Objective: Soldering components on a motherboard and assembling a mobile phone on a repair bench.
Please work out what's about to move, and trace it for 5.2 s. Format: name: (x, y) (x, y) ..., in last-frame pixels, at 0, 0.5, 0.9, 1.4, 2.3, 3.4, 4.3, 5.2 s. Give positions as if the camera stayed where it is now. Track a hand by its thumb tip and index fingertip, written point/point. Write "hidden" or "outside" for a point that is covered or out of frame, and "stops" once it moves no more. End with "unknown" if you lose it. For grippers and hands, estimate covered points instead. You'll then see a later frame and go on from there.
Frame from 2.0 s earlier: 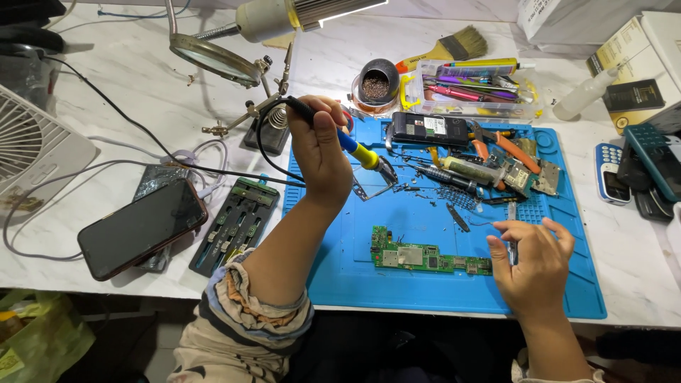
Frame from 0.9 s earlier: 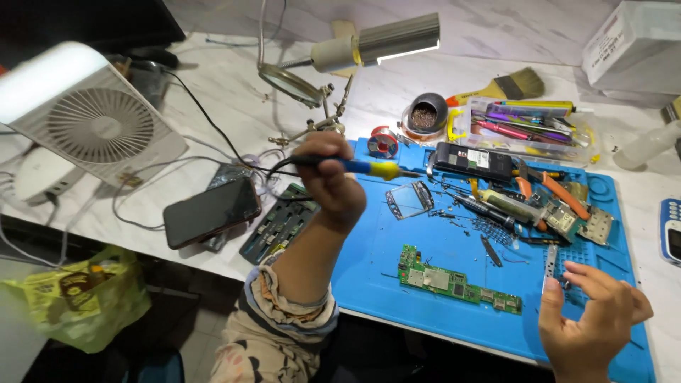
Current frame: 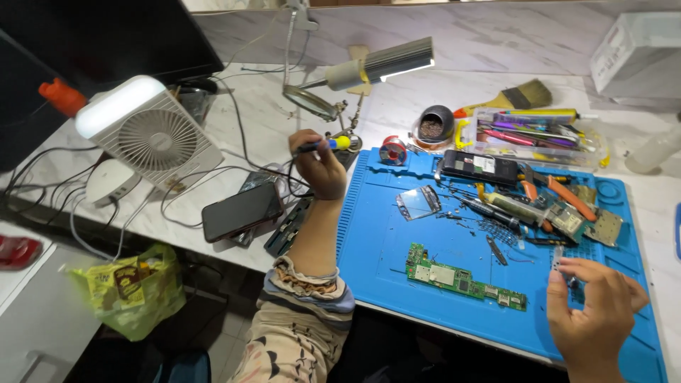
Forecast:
blue and yellow soldering iron: (331, 144) (313, 152) (332, 142) (336, 146) stops
green phone motherboard: (461, 281) (461, 281) (461, 281) (461, 281) (450, 275) (451, 221) (418, 207) (388, 203)
left hand: (319, 144)/(319, 140) (294, 153)/(297, 147) (323, 139)/(326, 139) (340, 137)/(324, 134) (390, 201)/(393, 174) (384, 158)/(388, 149) (424, 205)/(426, 179) (439, 164)/(454, 162)
right hand: (555, 270)/(562, 271) (556, 270)/(562, 271) (546, 273)/(545, 272) (507, 282)/(510, 273) (494, 291)/(500, 283) (487, 233)/(494, 214) (483, 190)/(489, 187) (576, 203)/(582, 194)

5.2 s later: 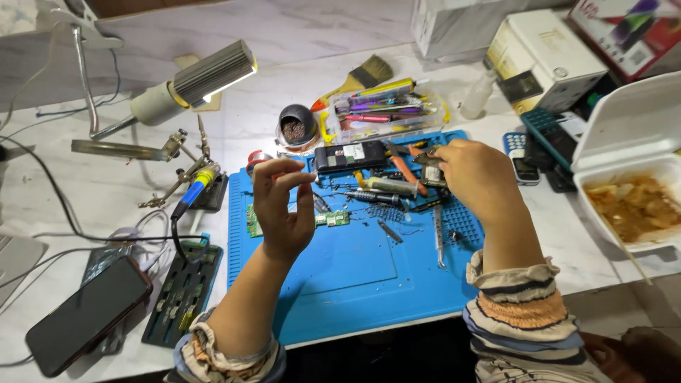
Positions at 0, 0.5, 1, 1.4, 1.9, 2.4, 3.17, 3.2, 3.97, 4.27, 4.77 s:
black keypad phone: (350, 156) (350, 156) (350, 156) (350, 156) (350, 156) (351, 160) (369, 153) (371, 154) (349, 197) (317, 180) (308, 179)
yellowish flux tube: (390, 186) (390, 186) (390, 186) (390, 186) (439, 170) hidden hidden hidden (435, 179) stops
left hand: (301, 181)/(314, 176) (300, 193)/(316, 195) (310, 193)/(317, 188) (298, 193)/(312, 190) (286, 189)/(300, 184) (268, 185)/(270, 170) (291, 191)/(299, 180) (294, 191)/(301, 180) (320, 167)/(366, 174) (285, 161)/(333, 157) (274, 167)/(313, 151)

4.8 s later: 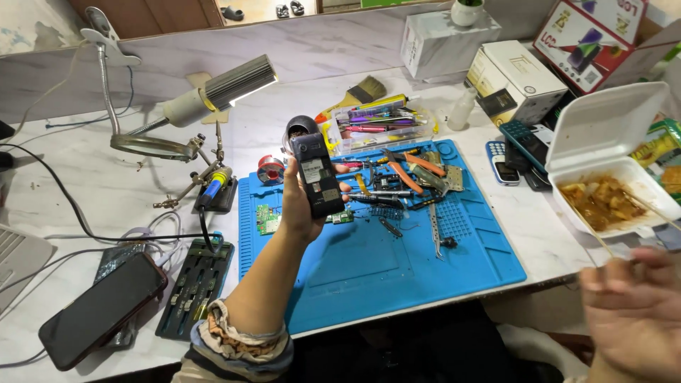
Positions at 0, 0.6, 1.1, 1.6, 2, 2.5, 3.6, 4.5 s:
black keypad phone: (317, 174) (315, 183) (320, 169) (317, 152) (314, 154) (312, 158) (315, 158) (319, 160)
white tissue: hidden (653, 372) (472, 147) (410, 169) (407, 170) (409, 181) (416, 200) (377, 221)
grey precision screwdriver: (377, 200) (377, 200) (377, 200) (377, 200) (377, 200) (377, 200) (391, 189) (395, 212)
left hand: (293, 157)/(325, 145) (293, 161)/(324, 149) (299, 155)/(334, 150) (292, 156)/(330, 145) (288, 155)/(330, 145) (285, 156)/(332, 144) (286, 156)/(326, 144) (300, 159)/(343, 150)
right hand: outside/(680, 261) (644, 375)/(638, 374) (492, 126)/(490, 117) (395, 154)/(402, 147) (406, 143)/(418, 138) (393, 154)/(406, 156) (388, 168)/(390, 158) (381, 215)/(415, 197)

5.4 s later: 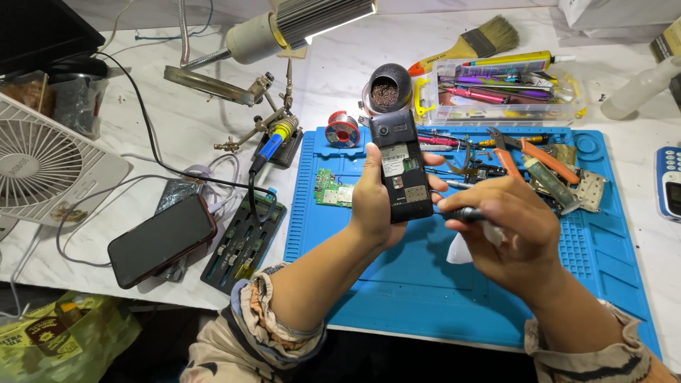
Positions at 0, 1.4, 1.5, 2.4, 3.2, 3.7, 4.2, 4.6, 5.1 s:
black keypad phone: (401, 165) (415, 162) (416, 165) (417, 169) (424, 175) (454, 207) (467, 221) (420, 171) (430, 178)
white tissue: (462, 248) (448, 200) stops
grey precision screwdriver: (464, 214) (482, 188) (486, 187) (482, 218) (443, 232) (513, 242) (490, 257) (439, 234) (427, 258)
left hand: (370, 142)/(439, 161) (389, 145)/(442, 155) (392, 147)/(443, 158) (392, 148)/(447, 167) (399, 150)/(452, 176) (442, 175)/(481, 204) (453, 191)/(485, 209) (404, 164)/(436, 148) (404, 175)/(449, 159)
right hand: (450, 217)/(486, 205) (472, 202)/(511, 159) (475, 195)/(514, 157) (458, 231)/(528, 199) (434, 241)/(463, 228) (482, 254)/(568, 244) (480, 272)/(534, 226) (416, 238)/(424, 212) (421, 228)/(419, 219)

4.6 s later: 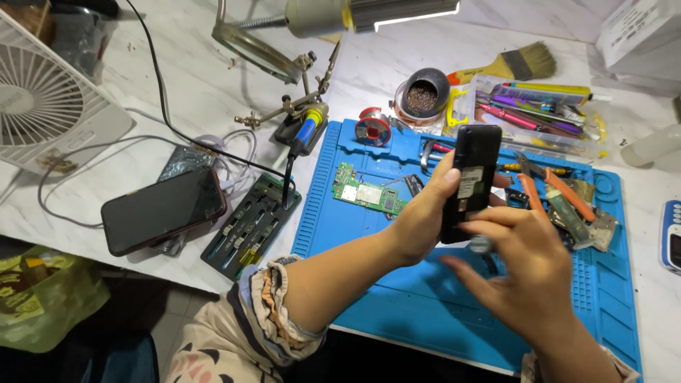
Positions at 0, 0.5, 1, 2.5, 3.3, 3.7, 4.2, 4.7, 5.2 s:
blue and yellow soldering iron: (305, 131) (305, 131) (305, 131) (305, 131) (305, 131) (305, 131) (306, 130) (256, 126) (274, 146)
black keypad phone: (469, 183) (478, 191) (480, 204) (469, 325) (461, 284) (449, 285) (436, 290) stops
grey precision screwdriver: (482, 251) (463, 273) (452, 291) (566, 343) (561, 321) (604, 340) (619, 345) (618, 348) (612, 341)
left hand: (457, 173)/(486, 162) (462, 186)/(505, 177) (459, 199)/(509, 198) (504, 288)/(492, 283) (486, 284)/(493, 232) (481, 308)/(472, 271) (306, 151)/(302, 137) (222, 132)/(226, 123) (203, 114)/(194, 105)
right hand: (453, 251)/(469, 226) (459, 240)/(460, 232) (453, 256)/(452, 252) (549, 355)/(545, 329) (563, 321)/(570, 314) (578, 323)/(586, 312) (587, 328)/(595, 317) (592, 332)/(594, 319) (588, 328)/(591, 318)

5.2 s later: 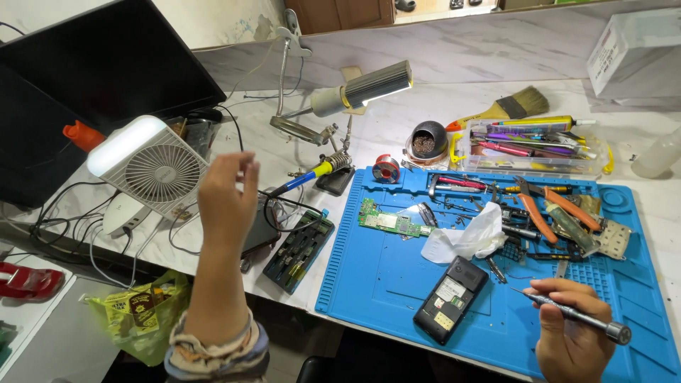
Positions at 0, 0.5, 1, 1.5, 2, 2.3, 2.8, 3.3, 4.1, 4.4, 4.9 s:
grey gooseneck LED lamp: (361, 88) (365, 93) (316, 20) (306, 4) (320, 19) (326, 51) (334, 73) (326, 51) (302, 40) (314, 49) (288, 62)
left hand: (257, 163)/(254, 159) (339, 125)/(334, 99) (280, 70)/(288, 48) (283, 28)/(271, 23) (292, 56)/(284, 31) (303, 85)/(295, 46) (315, 107)/(313, 53) (311, 77)/(314, 58) (297, 62)/(290, 54) (314, 85)/(302, 50) (581, 275)/(585, 225)
right hand: (549, 302)/(558, 297) (548, 300)/(555, 297) (549, 302)/(553, 298) (545, 296)/(549, 290) (546, 297)/(551, 291) (545, 299)/(552, 293) (550, 299)/(555, 294) (545, 300)/(550, 296) (549, 300)/(554, 295) (549, 299)/(554, 294) (612, 324)/(597, 259)

